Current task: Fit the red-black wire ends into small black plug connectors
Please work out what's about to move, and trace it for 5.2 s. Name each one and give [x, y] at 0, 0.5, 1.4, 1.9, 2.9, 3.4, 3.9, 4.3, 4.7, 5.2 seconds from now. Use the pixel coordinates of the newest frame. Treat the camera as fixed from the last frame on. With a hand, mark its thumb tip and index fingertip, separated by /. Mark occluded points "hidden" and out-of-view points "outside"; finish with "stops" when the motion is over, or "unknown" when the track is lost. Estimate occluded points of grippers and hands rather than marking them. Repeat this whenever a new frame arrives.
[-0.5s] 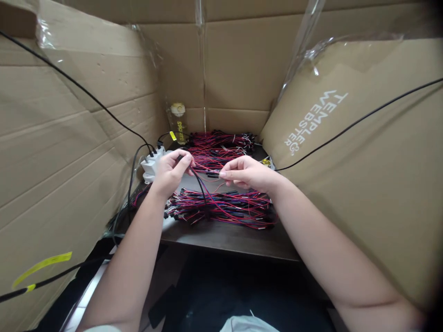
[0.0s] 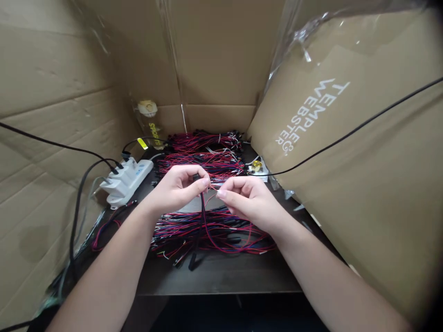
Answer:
red-black wire harness with black plug: [204, 205] [201, 213] [196, 226] [193, 228] [198, 236] [197, 232] [208, 224] [202, 227] [193, 226] [198, 219]
left hand: [214, 180]/[209, 188] [208, 190]/[206, 202] [215, 203]/[204, 213] [215, 205]/[204, 214] [219, 208]/[202, 221] [213, 199]/[202, 219] [222, 195]/[223, 203] [219, 195]/[215, 207] [218, 199]/[213, 212] [222, 190]/[223, 201]
right hand: [214, 199]/[222, 201] [215, 207]/[224, 205] [220, 210]/[232, 210] [219, 212]/[232, 211] [223, 212]/[238, 220] [222, 216]/[238, 228] [221, 223]/[232, 225] [215, 221]/[227, 225] [216, 217]/[229, 216] [223, 203]/[235, 206]

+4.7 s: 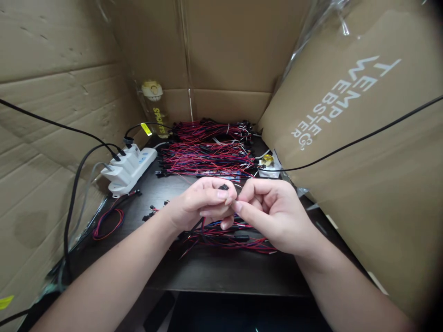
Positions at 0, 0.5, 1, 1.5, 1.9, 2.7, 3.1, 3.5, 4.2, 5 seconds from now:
red-black wire harness with black plug: [202, 223] [207, 215] [204, 217] [205, 219] [201, 221] [220, 186] [216, 181] [216, 187] [205, 209] [203, 217]
left hand: [233, 193]/[225, 208] [236, 183]/[236, 196] [233, 189]/[226, 201] [235, 196]/[222, 207] [234, 202]/[223, 212] [230, 194]/[223, 203] [231, 186]/[224, 194] [230, 196]/[223, 202] [230, 186]/[225, 197] [234, 199]/[221, 207]
right hand: [229, 214]/[243, 214] [237, 199]/[250, 202] [232, 203]/[241, 204] [228, 208]/[234, 208] [230, 213]/[235, 213] [235, 201]/[235, 203] [234, 198]/[236, 203] [229, 205]/[232, 206] [237, 194]/[238, 198] [236, 196]/[238, 200]

